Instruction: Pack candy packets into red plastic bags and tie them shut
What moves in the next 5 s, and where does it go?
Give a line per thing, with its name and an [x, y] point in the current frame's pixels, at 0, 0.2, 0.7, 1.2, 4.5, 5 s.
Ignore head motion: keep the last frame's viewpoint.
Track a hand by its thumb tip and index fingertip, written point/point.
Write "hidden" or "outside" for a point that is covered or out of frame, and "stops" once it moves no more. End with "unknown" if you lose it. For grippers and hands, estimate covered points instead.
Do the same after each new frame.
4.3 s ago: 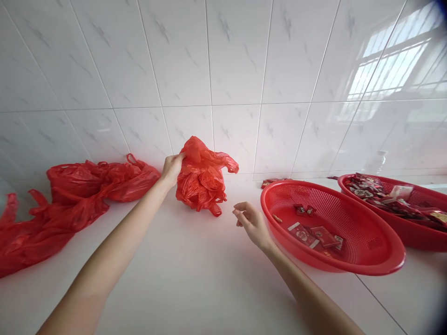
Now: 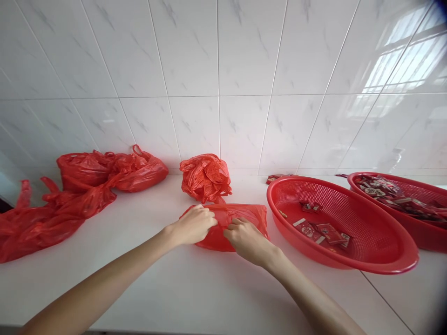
red plastic bag: [225, 226] [219, 217] [222, 225] [221, 227] [226, 221] [226, 221]
handful of red candy packets: [322, 231] [322, 231] [322, 231] [322, 231] [310, 218] [317, 229]
left hand: [204, 223]/[208, 233] [203, 227]/[205, 233] [202, 230]/[192, 233] [202, 227]/[204, 232] unknown
right hand: [239, 235]/[235, 244] [236, 226]/[230, 232] [240, 232]/[247, 234] [236, 227]/[235, 235] [297, 203]/[298, 203] [309, 229]/[309, 213]

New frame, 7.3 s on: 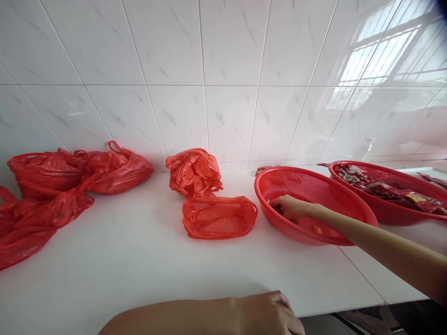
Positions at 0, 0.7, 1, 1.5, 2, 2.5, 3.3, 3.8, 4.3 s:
handful of red candy packets: [284, 212] [280, 203] [220, 217] [214, 217] [214, 214] [205, 221] stops
red candy packet with black character: hidden hidden hidden hidden [227, 199] [227, 202] [224, 184] stops
left hand: outside [246, 257]/[253, 255] [209, 247]/[206, 252] [203, 237]/[195, 237] [217, 222]/[212, 220] [211, 218]/[212, 213] [223, 194]/[223, 205] [223, 197]/[223, 208] [224, 195]/[229, 197]
right hand: [285, 218]/[279, 218] [276, 204]/[266, 193] [225, 225]/[220, 217] [221, 216]/[213, 204] [227, 196]/[214, 192] [226, 201]/[215, 198] [226, 175]/[230, 179] [226, 175]/[228, 179] [226, 178]/[228, 183]

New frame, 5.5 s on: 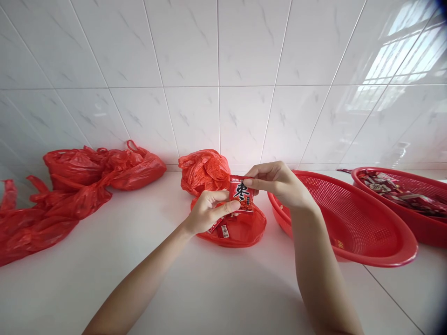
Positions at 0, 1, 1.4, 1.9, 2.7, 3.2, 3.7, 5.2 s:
red plastic bag: [234, 228] [228, 225] [223, 224] [222, 204] [215, 208] [214, 210] [231, 213] [232, 203]
red candy packet with black character: [242, 195] [232, 225] [231, 225] hidden hidden hidden hidden hidden
left hand: [241, 204]/[245, 208] [207, 217]/[198, 219] [201, 227]/[198, 221] [190, 190]/[200, 178] [173, 167]/[178, 158] [176, 167]/[177, 159] [241, 171]/[242, 153] [212, 163]/[214, 143]
right hand: [244, 183]/[245, 188] [241, 203]/[235, 196] [243, 230]/[246, 222] [264, 199]/[251, 184] [267, 163]/[262, 157] [263, 155]/[263, 155] [243, 167]/[238, 157] [254, 153]/[247, 164]

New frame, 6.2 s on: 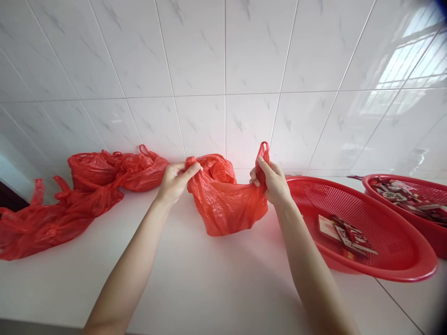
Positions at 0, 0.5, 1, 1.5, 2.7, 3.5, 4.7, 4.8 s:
red plastic bag: [229, 205] [238, 222] [230, 217] [227, 219] [225, 214] [225, 208] [227, 221] [230, 218]
left hand: [200, 165]/[201, 171] [239, 174]/[236, 182] [234, 171]/[222, 180] [232, 179]/[223, 201] [223, 174]/[227, 174] [216, 178]/[213, 175] [222, 163]/[220, 161] [217, 161]/[214, 159]
right hand: [259, 155]/[261, 171] [232, 181]/[242, 191] [230, 197]/[238, 196] [237, 191]/[228, 182] [234, 185]/[233, 187] [253, 210]/[250, 215] [226, 206]/[221, 199] [222, 201]/[219, 199]

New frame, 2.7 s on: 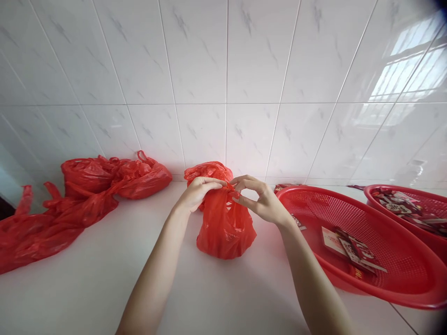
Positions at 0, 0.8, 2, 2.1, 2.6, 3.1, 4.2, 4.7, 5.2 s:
red plastic bag: [226, 228] [225, 221] [229, 238] [232, 234] [236, 221] [228, 223] [219, 224] [221, 217] [222, 220]
left hand: [224, 184]/[228, 184] [216, 187]/[213, 184] [224, 174]/[222, 172] [219, 171]/[216, 170] [218, 170]/[215, 166] [222, 173]/[221, 169] [213, 170]/[209, 165] [209, 174]/[205, 171] [206, 173]/[201, 170]
right hand: [236, 197]/[235, 199] [257, 226]/[254, 231] [227, 220]/[222, 212] [223, 215]/[220, 212] [226, 222]/[222, 205] [218, 214]/[212, 207] [226, 197]/[225, 202] [232, 208]/[227, 212] [230, 210]/[232, 215]

